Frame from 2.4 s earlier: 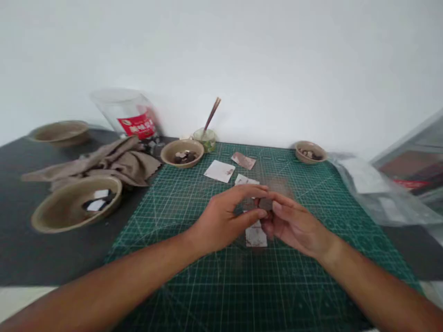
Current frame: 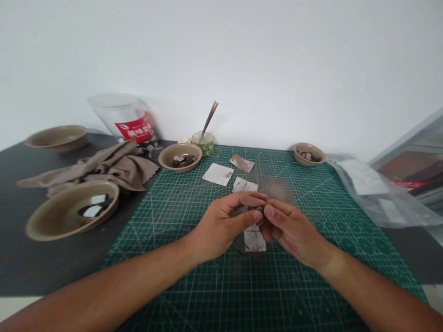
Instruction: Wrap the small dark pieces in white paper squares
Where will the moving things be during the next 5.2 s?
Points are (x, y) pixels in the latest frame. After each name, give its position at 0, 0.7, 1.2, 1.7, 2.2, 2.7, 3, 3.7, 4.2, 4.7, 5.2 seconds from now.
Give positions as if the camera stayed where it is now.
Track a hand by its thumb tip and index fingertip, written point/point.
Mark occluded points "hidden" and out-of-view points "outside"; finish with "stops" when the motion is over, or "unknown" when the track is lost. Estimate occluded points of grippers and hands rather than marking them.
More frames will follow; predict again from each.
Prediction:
small dark flat piece: (260, 211) (261, 214) (258, 219) (265, 220) (263, 224) (267, 214) (263, 215) (261, 217) (258, 215) (263, 215) (258, 218)
left hand: (261, 215)/(263, 210) (253, 197)/(251, 201) (262, 207)/(255, 218) (265, 219)/(258, 219) (266, 225)/(248, 221) (263, 228)/(255, 215) (263, 227)/(266, 208) (262, 222)/(265, 212) (261, 220)/(264, 211) (264, 226)/(266, 210) (265, 228)/(266, 220)
right hand: (264, 208)/(256, 220) (268, 213)/(258, 213) (260, 224)/(256, 214) (261, 226)/(256, 211) (263, 229)/(259, 216) (276, 217)/(262, 205) (271, 214)/(258, 208) (263, 208)/(257, 223) (259, 214)/(254, 219) (272, 209)/(251, 217) (267, 219)/(254, 220)

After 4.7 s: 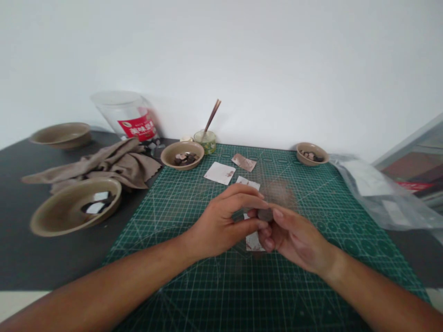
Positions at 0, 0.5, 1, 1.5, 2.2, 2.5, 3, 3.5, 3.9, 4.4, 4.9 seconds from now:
small dark flat piece: (265, 215) (260, 217) (262, 226) (240, 282) (252, 248) (256, 234) (262, 215) (262, 214) (264, 216) (264, 211) (266, 217)
left hand: (266, 225)/(269, 209) (267, 228)/(268, 219) (263, 216)/(267, 223) (238, 179)/(245, 187) (242, 181)/(247, 188) (246, 191)/(255, 194) (265, 226)/(269, 211) (268, 224)/(267, 210) (267, 226)/(268, 211) (264, 222)/(265, 210) (266, 224)/(271, 212)
right hand: (275, 208)/(254, 216) (270, 219)/(256, 219) (267, 221)/(253, 222) (248, 289)/(233, 283) (242, 284)/(235, 278) (257, 245)/(251, 232) (272, 211)/(271, 216) (269, 213)/(264, 223) (270, 211)/(264, 222) (271, 204)/(268, 224) (270, 207)/(263, 225)

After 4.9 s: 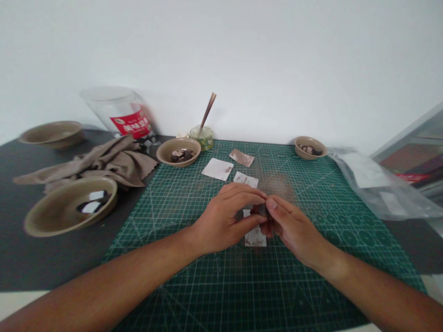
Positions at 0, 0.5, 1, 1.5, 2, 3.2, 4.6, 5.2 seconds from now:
left hand: (265, 218)/(269, 207) (262, 216)/(267, 206) (264, 228)/(266, 215) (245, 187)/(252, 201) (253, 196)/(259, 192) (264, 220)/(267, 206) (264, 220)/(261, 208) (266, 224)/(261, 210)
right hand: (268, 201)/(262, 219) (267, 213)/(261, 218) (268, 209)/(253, 215) (269, 208)/(261, 221) (268, 200)/(261, 212) (270, 205)/(263, 204) (268, 206)/(260, 201) (269, 208)/(260, 202)

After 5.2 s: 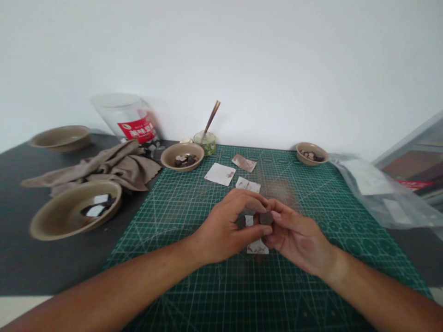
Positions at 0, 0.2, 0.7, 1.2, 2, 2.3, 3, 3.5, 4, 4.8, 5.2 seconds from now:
small dark flat piece: (266, 219) (265, 219) (264, 220) (266, 219) (269, 216) (269, 218) (269, 218) (266, 221) (262, 247) (244, 264) (270, 212)
left hand: (269, 231)/(265, 216) (269, 231)/(265, 216) (270, 232)/(267, 216) (266, 222)/(265, 224) (265, 225)/(267, 213) (265, 227)/(267, 215) (264, 226)/(267, 215) (262, 221)/(270, 218) (250, 224)/(258, 201) (250, 203)/(256, 202) (263, 220)/(267, 206)
right hand: (272, 215)/(263, 208) (273, 214)/(263, 208) (270, 216)/(261, 207) (268, 220)/(262, 212) (276, 213)/(268, 211) (276, 216)/(268, 211) (275, 216)/(267, 212) (269, 218)/(261, 210) (268, 253)/(266, 243) (255, 275)/(246, 275) (278, 210)/(277, 216)

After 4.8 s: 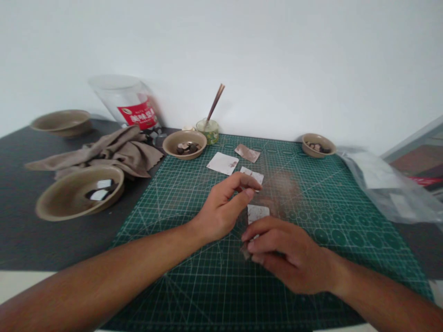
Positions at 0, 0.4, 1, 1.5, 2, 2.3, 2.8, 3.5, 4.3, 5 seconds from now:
small dark flat piece: (246, 250) (274, 201) (272, 200) (280, 194) (289, 181) (292, 179) (293, 178) (293, 177) (295, 175) (297, 171)
creased, stained white paper square: (258, 215) (258, 215) (258, 215) (258, 215) (259, 222) (263, 201) (267, 209) (246, 183) (216, 179) (216, 179)
creased, stained white paper square: (253, 177) (253, 177) (253, 177) (253, 177) (253, 177) (253, 177) (253, 177) (253, 177) (252, 180) (256, 244)
left hand: (253, 191)/(259, 190) (265, 208)/(270, 195) (266, 208)/(270, 195) (261, 209)/(266, 186) (253, 229)/(262, 210) (254, 197)/(255, 197) (261, 214)/(262, 215) (240, 180)/(244, 180) (246, 183)/(253, 175) (252, 233)/(275, 247)
right hand: (257, 260)/(247, 260) (282, 199)/(281, 204) (279, 199)/(279, 206) (288, 191)/(284, 194) (297, 181)/(295, 182) (300, 179)/(299, 179) (301, 178)/(299, 178) (301, 177)/(299, 177) (305, 173)/(302, 175) (307, 171)/(305, 174)

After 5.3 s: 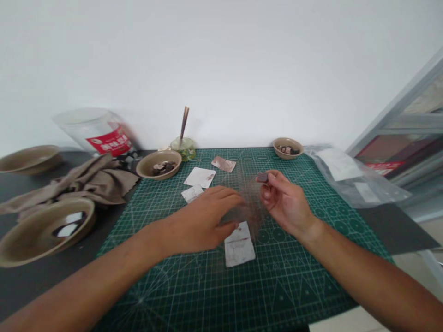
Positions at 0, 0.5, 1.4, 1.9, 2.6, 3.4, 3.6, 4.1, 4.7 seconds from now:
small dark flat piece: (262, 177) (260, 180) (247, 201) (241, 216) (234, 234) (233, 234) (236, 229) (233, 232) (235, 235)
creased, stained white paper square: (239, 244) (240, 239) (240, 227) (231, 226) (231, 235) (230, 231) stops
left hand: (236, 226)/(251, 212) (232, 250)/(237, 226) (228, 234)/(233, 223) (226, 236)/(230, 225) (223, 244)/(227, 230) (224, 239)/(226, 229) stops
right hand: (269, 175)/(269, 177) (267, 178)/(267, 179) (247, 201)/(247, 200) (234, 235)/(235, 230) (242, 242)/(238, 246) (237, 239)/(234, 244) (239, 235)/(239, 240) (239, 235)/(241, 238) (238, 240)/(240, 242)

